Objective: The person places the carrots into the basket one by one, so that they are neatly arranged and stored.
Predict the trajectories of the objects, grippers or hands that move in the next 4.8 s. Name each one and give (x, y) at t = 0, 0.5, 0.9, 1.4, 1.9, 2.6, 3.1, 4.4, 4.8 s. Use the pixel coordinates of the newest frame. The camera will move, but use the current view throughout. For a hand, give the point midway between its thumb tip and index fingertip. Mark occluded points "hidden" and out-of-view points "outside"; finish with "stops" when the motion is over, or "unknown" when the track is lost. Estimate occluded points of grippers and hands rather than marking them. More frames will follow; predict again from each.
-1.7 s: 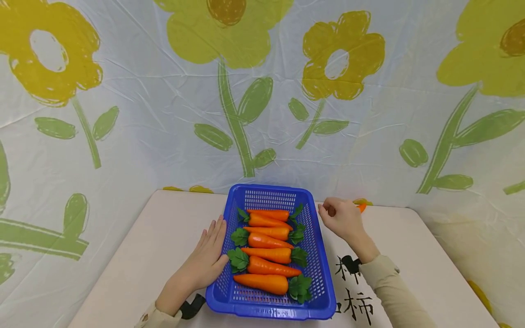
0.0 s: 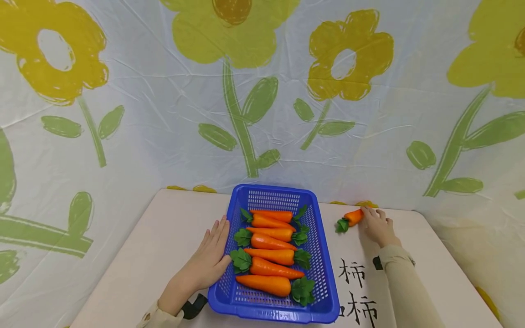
orange toy carrot with green leaves: (354, 218) (352, 222) (352, 229) (351, 237) (356, 244) (363, 250) (365, 245) (345, 216) (316, 222)
right hand: (366, 217) (366, 220) (368, 228) (367, 240) (378, 256) (389, 267) (391, 263) (373, 238) (345, 238)

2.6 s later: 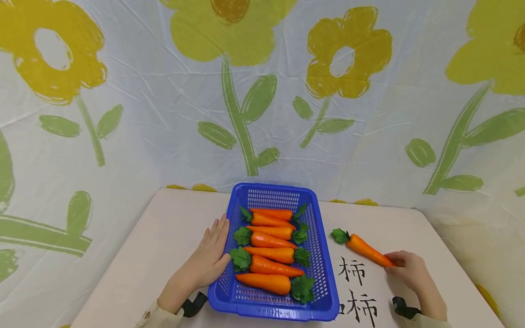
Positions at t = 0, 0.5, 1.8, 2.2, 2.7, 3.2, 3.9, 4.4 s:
orange toy carrot with green leaves: (363, 248) (365, 243) (345, 214) (315, 220) (284, 243) (269, 270) (262, 292) (262, 294)
right hand: (389, 265) (391, 260) (373, 236) (345, 236) (316, 249) (302, 266) (290, 292) (292, 299)

